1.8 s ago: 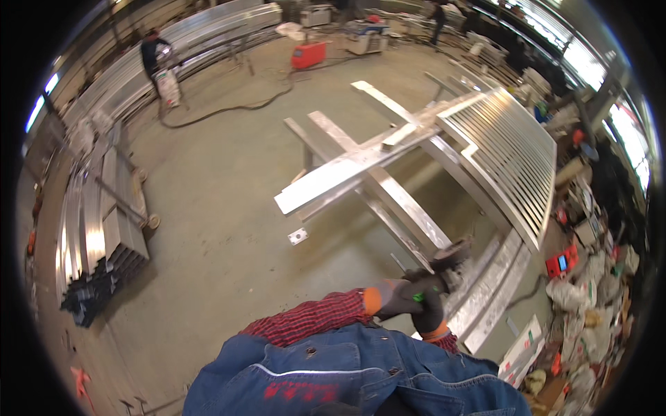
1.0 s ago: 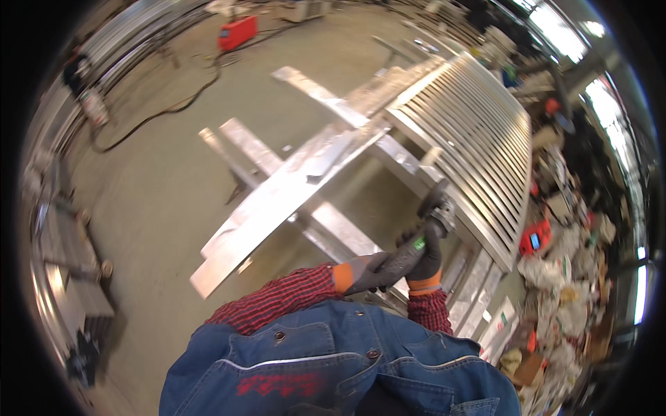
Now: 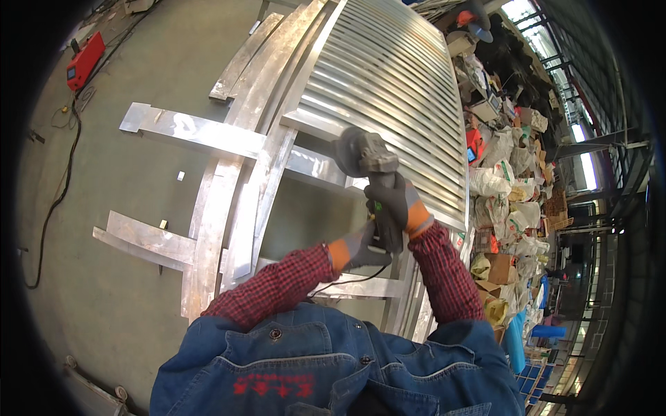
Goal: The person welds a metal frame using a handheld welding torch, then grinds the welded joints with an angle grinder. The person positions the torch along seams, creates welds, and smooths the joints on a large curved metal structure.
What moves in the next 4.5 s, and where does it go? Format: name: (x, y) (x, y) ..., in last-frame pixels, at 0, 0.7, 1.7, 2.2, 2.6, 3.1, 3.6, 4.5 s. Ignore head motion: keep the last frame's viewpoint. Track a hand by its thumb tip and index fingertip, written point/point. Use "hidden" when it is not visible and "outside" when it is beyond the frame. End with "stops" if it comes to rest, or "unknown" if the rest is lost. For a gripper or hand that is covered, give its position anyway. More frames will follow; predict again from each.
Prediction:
corded angle grinder: (382, 182) (339, 125) (326, 117) (326, 118) (322, 119) (321, 120) (318, 119) (329, 116)
left hand: (393, 253)/(392, 226) (352, 127)/(356, 128) (331, 105)/(341, 114) (328, 107)/(340, 115) (326, 108)/(338, 118) (324, 108)/(336, 118) (322, 109)/(333, 118) (332, 104)/(345, 117)
right hand: (373, 191)/(373, 184) (339, 135)/(337, 128) (326, 127)/(329, 126) (327, 130)/(327, 122) (323, 129)/(325, 122) (319, 129)/(322, 123) (316, 129)/(318, 123) (326, 126)/(329, 123)

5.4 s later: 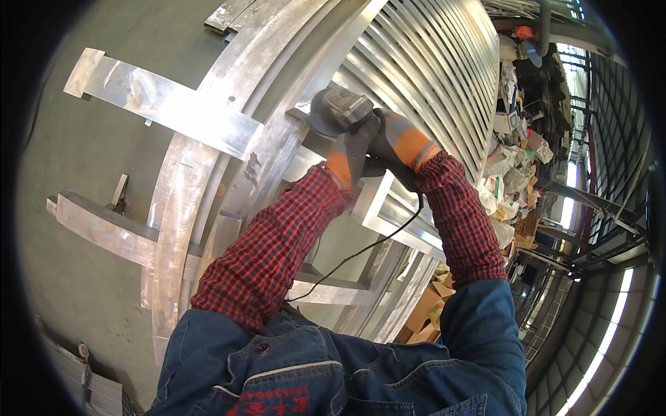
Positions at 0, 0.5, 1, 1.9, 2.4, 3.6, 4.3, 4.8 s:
corded angle grinder: (361, 124) (356, 124) (353, 123) (291, 164) (290, 149) (302, 143) (295, 143) (364, 142)
left hand: (372, 117)/(381, 128) (368, 117)/(377, 127) (368, 119)/(375, 125) (311, 168)/(301, 175) (305, 145)/(301, 157) (317, 137)/(313, 145) (312, 146)/(310, 150) (378, 142)/(375, 155)
right hand: (357, 136)/(360, 127) (353, 137)/(359, 127) (347, 138)/(351, 127) (281, 180)/(288, 164) (279, 158)/(287, 148) (295, 150)/(298, 144) (289, 166)/(287, 151) (358, 157)/(360, 141)

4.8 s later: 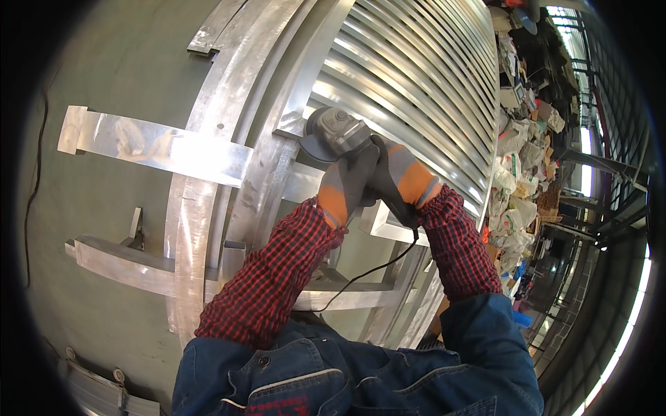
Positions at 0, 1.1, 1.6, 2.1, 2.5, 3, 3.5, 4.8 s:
corded angle grinder: (357, 152) (336, 145) (337, 145) (336, 146) (343, 148) (329, 167) (351, 145) (341, 139)
left hand: (370, 151)/(372, 162) (344, 140)/(358, 146) (344, 144)/(353, 144) (346, 145)/(351, 140) (359, 160)/(362, 154) (348, 167)/(344, 175) (361, 148)/(375, 157) (356, 140)/(366, 143)
right hand: (352, 169)/(354, 150) (324, 160)/(325, 147) (322, 162)/(323, 149) (319, 161)/(320, 151) (329, 167)/(333, 159) (322, 189)/(323, 163) (344, 168)/(348, 146) (328, 161)/(331, 143)

